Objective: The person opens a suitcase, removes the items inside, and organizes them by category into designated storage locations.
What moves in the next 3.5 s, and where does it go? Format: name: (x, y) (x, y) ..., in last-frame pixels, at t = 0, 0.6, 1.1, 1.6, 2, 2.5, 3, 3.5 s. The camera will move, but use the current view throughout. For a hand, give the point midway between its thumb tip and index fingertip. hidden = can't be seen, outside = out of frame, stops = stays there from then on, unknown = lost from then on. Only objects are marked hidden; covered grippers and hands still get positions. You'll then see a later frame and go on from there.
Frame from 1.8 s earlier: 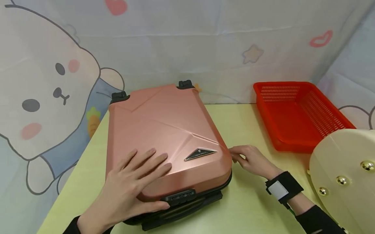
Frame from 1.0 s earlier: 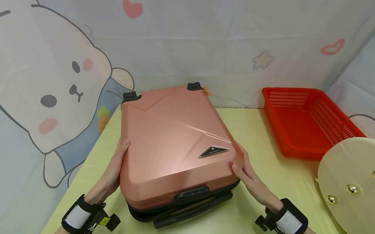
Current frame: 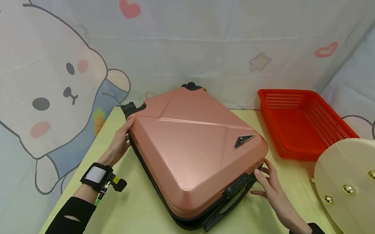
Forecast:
pink hard-shell suitcase: (193, 151) (189, 154) (181, 143) (191, 144) (190, 144) (198, 148) (206, 148) hidden
left hand: (137, 119) (131, 136) (125, 163) (114, 153) (130, 132) (139, 142) (167, 163) unknown
right hand: (257, 159) (251, 145) (237, 120) (248, 127) (252, 160) (259, 138) (266, 144) unknown

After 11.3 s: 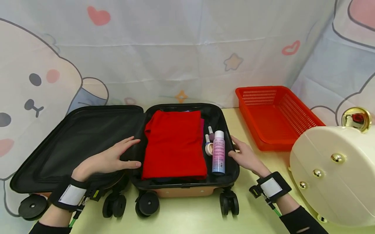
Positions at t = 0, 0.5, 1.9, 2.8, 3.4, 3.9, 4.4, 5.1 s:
red plastic basket: (276, 118) (276, 118) (276, 118) (255, 121) stops
left hand: (144, 149) (138, 154) (133, 146) (151, 139) (158, 140) (159, 142) (156, 150) (160, 132)
right hand: (227, 141) (227, 141) (253, 131) (240, 142) (258, 149) (244, 145) (241, 145) (210, 131)

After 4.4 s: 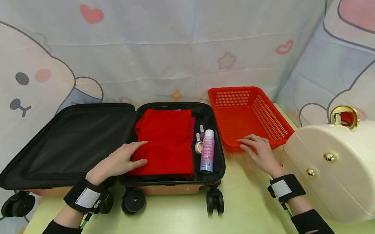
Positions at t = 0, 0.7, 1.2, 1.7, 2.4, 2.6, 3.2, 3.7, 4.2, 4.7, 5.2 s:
folded red garment: (164, 142) (164, 142) (164, 142) (162, 143) (163, 143) (163, 142) (164, 134) (163, 128) (168, 131) (169, 132) hidden
left hand: (152, 150) (155, 131) (151, 112) (157, 122) (157, 125) (157, 125) (157, 118) (154, 113) (157, 124) (157, 129) unknown
right hand: (236, 143) (205, 130) (195, 115) (192, 124) (183, 128) (179, 125) (177, 105) (176, 100) (183, 104) (184, 105) unknown

